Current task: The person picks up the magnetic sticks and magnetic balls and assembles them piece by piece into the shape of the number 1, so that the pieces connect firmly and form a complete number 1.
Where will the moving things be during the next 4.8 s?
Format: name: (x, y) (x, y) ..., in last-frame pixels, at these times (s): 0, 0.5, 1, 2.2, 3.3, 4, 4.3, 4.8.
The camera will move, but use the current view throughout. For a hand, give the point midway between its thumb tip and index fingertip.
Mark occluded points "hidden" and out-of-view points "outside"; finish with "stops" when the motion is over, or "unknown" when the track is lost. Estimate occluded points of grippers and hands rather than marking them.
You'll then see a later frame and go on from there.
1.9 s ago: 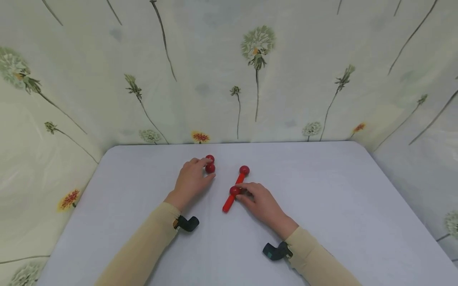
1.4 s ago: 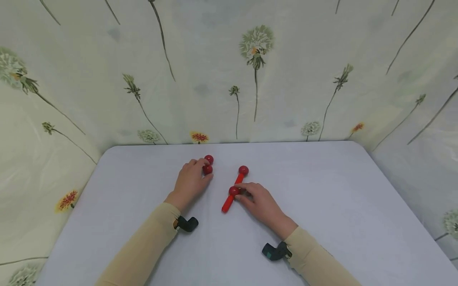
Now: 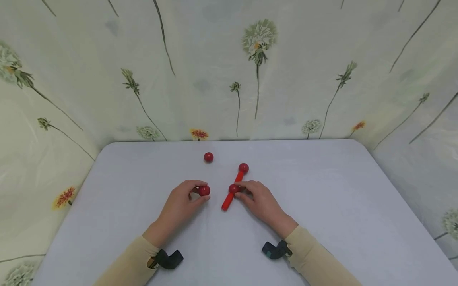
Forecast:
red magnetic ball: (204, 191) (205, 201) (207, 209) (214, 214) (218, 213) (220, 213) stops
left hand: (217, 190) (217, 200) (219, 208) (226, 213) (230, 211) stops

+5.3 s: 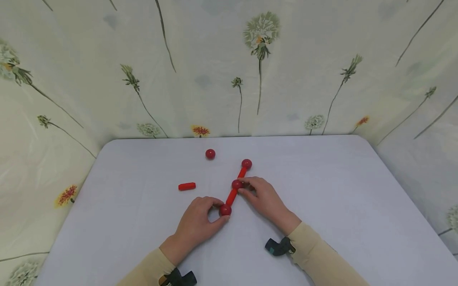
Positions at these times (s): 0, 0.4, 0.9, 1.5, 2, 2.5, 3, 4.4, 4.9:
left hand: (235, 208) (234, 206) (235, 204) (234, 204) (232, 203) (204, 185) (199, 183) stops

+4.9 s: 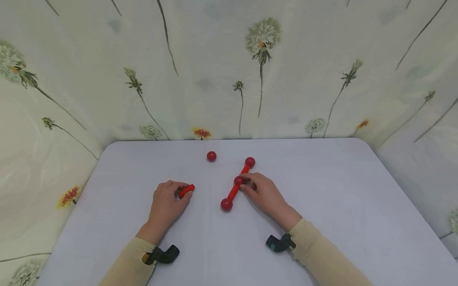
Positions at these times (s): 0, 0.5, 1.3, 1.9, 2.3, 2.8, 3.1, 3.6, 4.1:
red magnetic ball-and-stick chain: (239, 181) (239, 175) (239, 172) stops
red magnetic ball: (227, 204) (226, 197) (226, 193) stops
red magnetic stick: (187, 191) (187, 190) (192, 192) (197, 195) (201, 199) (206, 200) (209, 201) (213, 203) (214, 203)
left hand: (199, 188) (199, 188) (205, 189) (210, 193) (213, 196) (218, 198) (221, 198) (225, 200) (227, 200)
right hand: (249, 181) (249, 175) (249, 171) stops

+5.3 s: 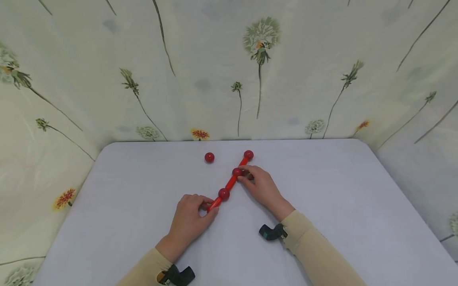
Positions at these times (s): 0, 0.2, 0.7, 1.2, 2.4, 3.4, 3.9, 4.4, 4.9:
left hand: (225, 203) (225, 204) (225, 204) (225, 203) (224, 204) (221, 197) (208, 171) (212, 160) (218, 157)

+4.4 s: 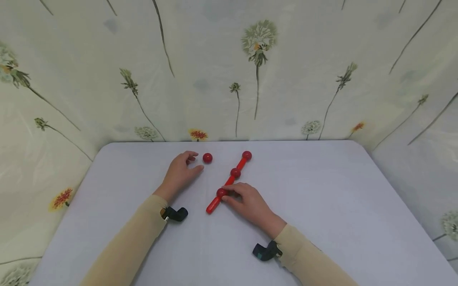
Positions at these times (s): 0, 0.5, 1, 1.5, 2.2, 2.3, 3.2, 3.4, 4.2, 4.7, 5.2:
red magnetic ball: (208, 158) (208, 158) (207, 158) (206, 158) (192, 168) (190, 171) (190, 194) (191, 198) (193, 206) (194, 207) (195, 212)
left hand: (210, 160) (216, 157) (220, 157) (218, 158) (206, 168) (205, 171) (203, 193) (204, 197) (207, 205) (208, 207) (208, 212)

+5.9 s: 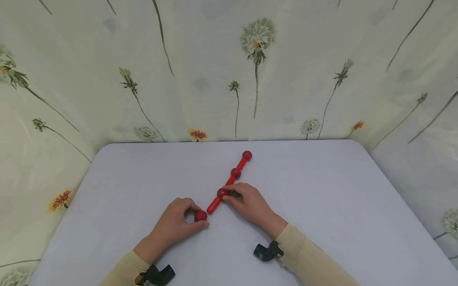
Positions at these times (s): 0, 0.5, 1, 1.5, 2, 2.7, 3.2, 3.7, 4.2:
red magnetic ball-and-stick chain: (236, 173) (236, 173) (236, 173) (235, 174) (229, 182) (219, 186) (215, 184) stops
red magnetic ball: (223, 194) (222, 194) (222, 193) (223, 196) (221, 207) (218, 214) stops
red magnetic stick: (214, 206) (214, 206) (214, 206) (215, 207) (217, 222) (216, 231) stops
red magnetic ball: (200, 216) (204, 215) (204, 216) (205, 220) (210, 238) (213, 249) stops
left hand: (214, 215) (217, 214) (218, 215) (219, 218) (223, 236) (226, 246) stops
right hand: (233, 192) (233, 192) (233, 192) (245, 175) (241, 180) (231, 184) (226, 182) stops

